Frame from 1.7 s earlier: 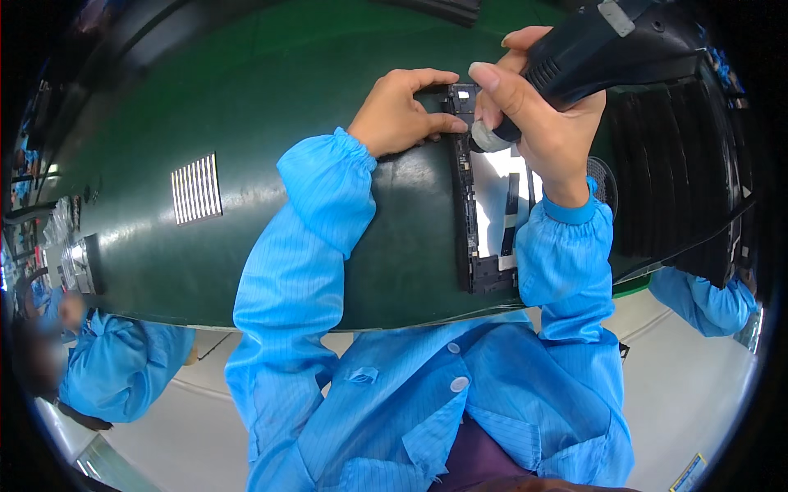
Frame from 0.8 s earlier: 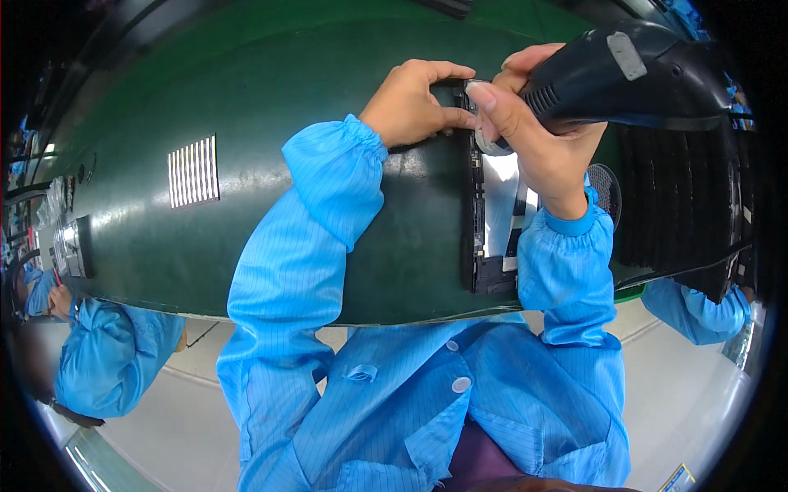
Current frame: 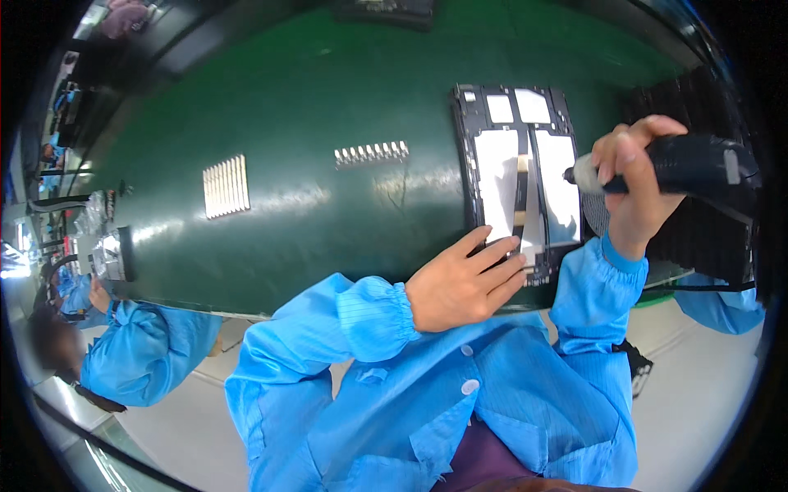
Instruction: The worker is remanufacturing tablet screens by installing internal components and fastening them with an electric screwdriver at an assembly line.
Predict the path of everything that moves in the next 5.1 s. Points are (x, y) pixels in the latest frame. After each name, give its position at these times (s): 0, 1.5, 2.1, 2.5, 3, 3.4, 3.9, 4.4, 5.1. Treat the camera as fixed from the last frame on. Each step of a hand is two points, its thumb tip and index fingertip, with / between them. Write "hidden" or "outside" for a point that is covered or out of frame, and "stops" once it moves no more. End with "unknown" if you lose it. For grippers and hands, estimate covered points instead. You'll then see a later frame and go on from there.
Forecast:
black electric screwdriver: (665, 166) (528, 146) (594, 138) (665, 149) (666, 154) (665, 153) (691, 160) (670, 148) (685, 162)
tablet screen assembly: (517, 182) outside stops
tablet screen assembly: hidden outside (418, 53) (480, 169) (494, 168) stops
strip of small metal clips: (372, 154) (372, 154) (372, 154) (372, 154) (375, 155) (373, 159) (357, 166) stops
left hand: (494, 292)/(515, 272) (306, 31)/outside (334, 74)/(340, 35) (460, 276)/(475, 234) (345, 166)/(351, 151) (347, 175)/(342, 162) (336, 179)/(329, 168) (475, 203)/(479, 196) (394, 154)/(390, 133)
right hand: (629, 150)/(653, 117) (498, 174)/(524, 125) (545, 149)/(571, 122) (609, 129)/(628, 113) (613, 135)/(630, 116) (620, 136)/(634, 115) (662, 141)/(673, 127) (635, 129)/(648, 120) (645, 136)/(657, 122)

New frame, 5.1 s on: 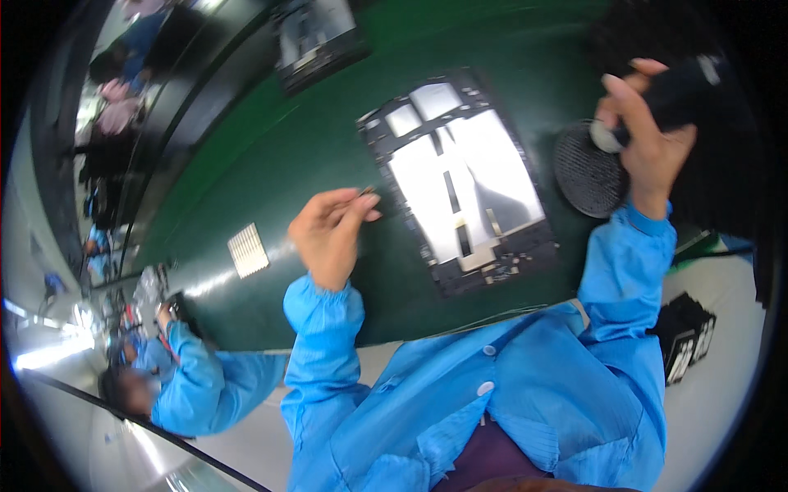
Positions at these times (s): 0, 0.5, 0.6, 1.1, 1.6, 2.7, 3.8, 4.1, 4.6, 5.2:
black electric screwdriver: (671, 98) (657, 98) (658, 101) (660, 102) (450, 35) (339, 50) (661, 83) (650, 66) (637, 66) (649, 75)
left hand: (359, 198)/(350, 180) (386, 177)/(382, 173) (386, 176)/(383, 172) (402, 197)/(388, 183) (431, 199)/(408, 171) (435, 196)/(412, 170) (326, 94)/(343, 89) (360, 31)/(389, 48) (426, 126)/(415, 110) (481, 279)/(484, 241)
right hand: (610, 84)/(621, 59) (608, 82)/(617, 56) (606, 81)/(617, 56) (616, 84)/(620, 56) (370, 69)/(375, 14) (308, 127)/(308, 96) (607, 75)/(619, 53) (587, 68)/(596, 53) (572, 71)/(582, 57) (580, 64)/(594, 39)

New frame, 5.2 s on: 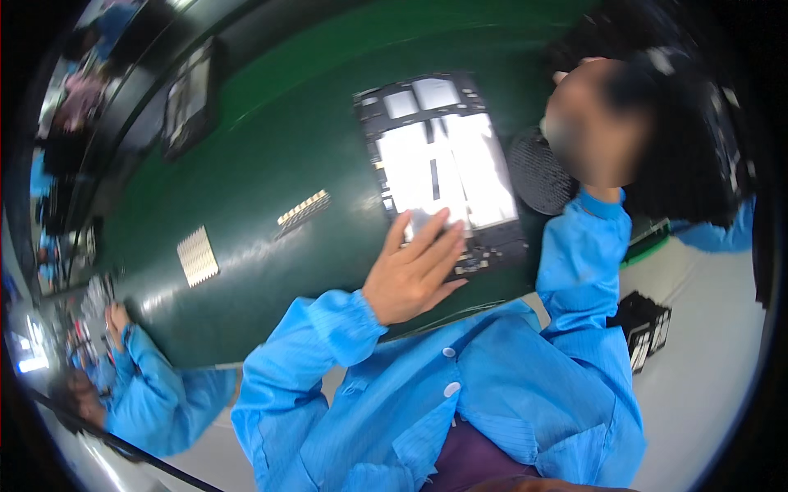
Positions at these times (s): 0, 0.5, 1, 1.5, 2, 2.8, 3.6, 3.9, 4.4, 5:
black electric screwdriver: (622, 92) (420, 46) (409, 52) (408, 70) (418, 66) (544, 115) (530, 92) (564, 96) (449, 97) (413, 73)
tablet screen assembly: (441, 172) (441, 172) (441, 172) (441, 172) (442, 180) (302, 13) (271, 30) stops
left hand: (451, 280)/(456, 240) (473, 281)/(479, 254) (475, 279)/(478, 258) (475, 285)/(482, 256) (482, 316)/(495, 294) (319, 54)/(313, 42) (606, 325)/(597, 321) (563, 243)/(555, 239) (474, 159)/(470, 134) (456, 134)/(453, 118)
right hand: (563, 80)/(577, 60) (344, 111)/(350, 72) (342, 118)/(344, 81) (336, 138)/(339, 104) (342, 134)/(338, 88) (482, 123)/(499, 91) (468, 114)/(485, 69) (466, 111)/(488, 77) (490, 258)/(527, 177) (736, 207)/(732, 206)

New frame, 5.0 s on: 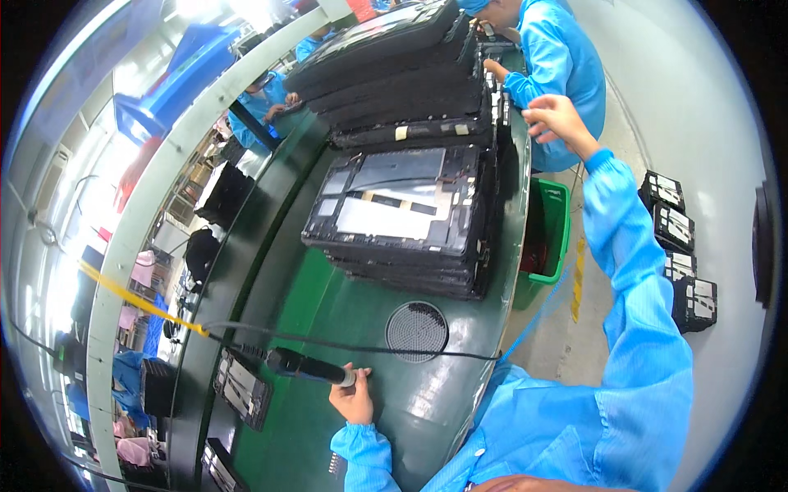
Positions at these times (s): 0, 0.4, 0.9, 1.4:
black electric screwdriver: (310, 368) (303, 375) (315, 378) (327, 374)
right hand: (524, 109)/(527, 109) (481, 79)/(493, 74) (464, 62)/(465, 57) (489, 10)/(482, 3)

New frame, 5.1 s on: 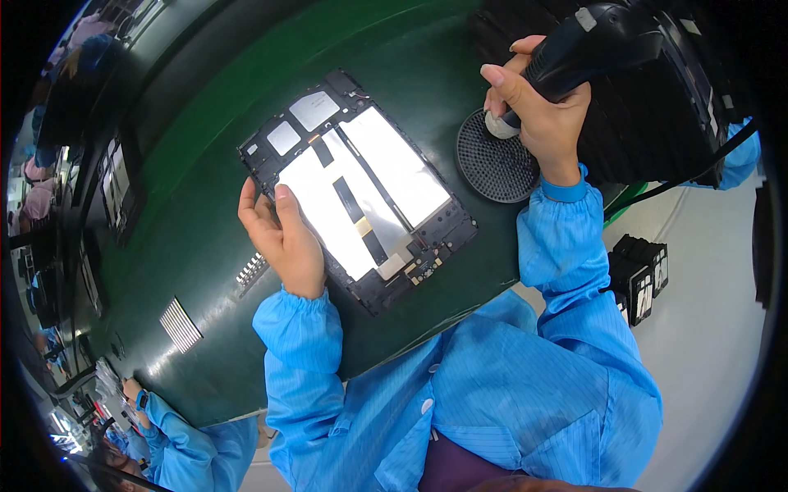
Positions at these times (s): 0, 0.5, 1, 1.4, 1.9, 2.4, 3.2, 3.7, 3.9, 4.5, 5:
black electric screwdriver: (569, 61) (516, 120) (552, 120) (528, 138) (287, 304) (111, 449) (119, 272) (124, 267) (129, 271) (143, 236) (552, 58)
strip of small metal clips: (251, 272) (262, 263) (270, 262) (275, 253) (265, 259) hidden hidden hidden hidden hidden hidden
left hand: (280, 189)/(253, 178) (276, 255)/(262, 245) (260, 274)/(252, 270) (265, 267)/(253, 267) (258, 265)/(255, 255) (294, 200)/(295, 197) (305, 190)/(298, 190) (302, 191)/(298, 191) (302, 191)/(299, 191) (300, 195)/(259, 169) (312, 213)/(272, 150)
right hand: (494, 74)/(504, 54) (537, 80)/(543, 47) (531, 75)/(535, 43) (526, 75)/(529, 41) (483, 89)/(483, 29) (293, 125)/(275, 36) (209, 192)/(192, 150) (209, 194)/(196, 156) (219, 207)/(204, 179) (470, 32)/outside (485, 77)/(497, 48)

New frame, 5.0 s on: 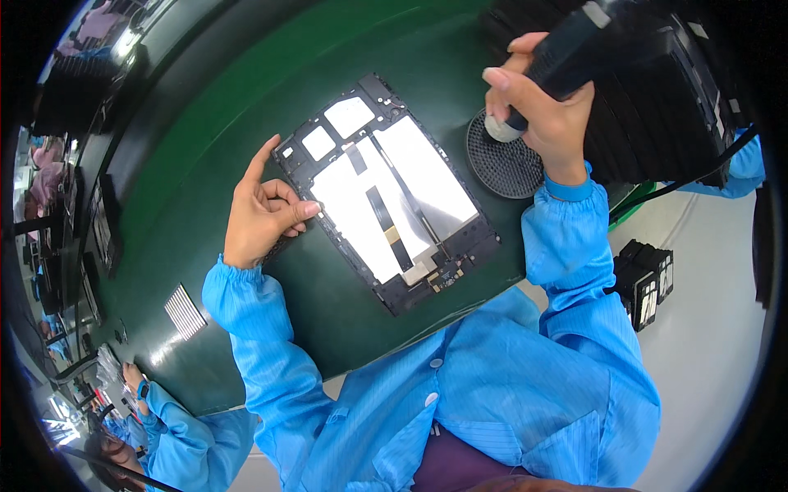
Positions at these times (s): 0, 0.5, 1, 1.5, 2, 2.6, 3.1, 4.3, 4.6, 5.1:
black electric screwdriver: (564, 61) (553, 59) (573, 44) (268, 84) (262, 95) (271, 114) (568, 153) (580, 289) (532, 346) (522, 323)
tablet screen assembly: (385, 194) (385, 194) (385, 194) (385, 194) (385, 194) (385, 194) (389, 201) outside hidden hidden
left hand: (317, 206)/(279, 142) (316, 199)/(286, 146) (314, 186)/(293, 146) (326, 176)/(305, 138) (327, 172)/(306, 134) (331, 170)/(310, 129) (315, 176)/(293, 141) (317, 86)/(364, 57) (695, 41)/(690, 46) (658, 17)/(619, 62)
right hand: (496, 75)/(509, 46) (475, 81)/(488, 58) (495, 60)/(492, 8) (244, 174)/(229, 124) (245, 172)/(232, 124) (255, 198)/(234, 159) (536, 255)/(496, 185) (574, 370)/(534, 369) (549, 408)/(500, 411) (543, 395)/(502, 391)

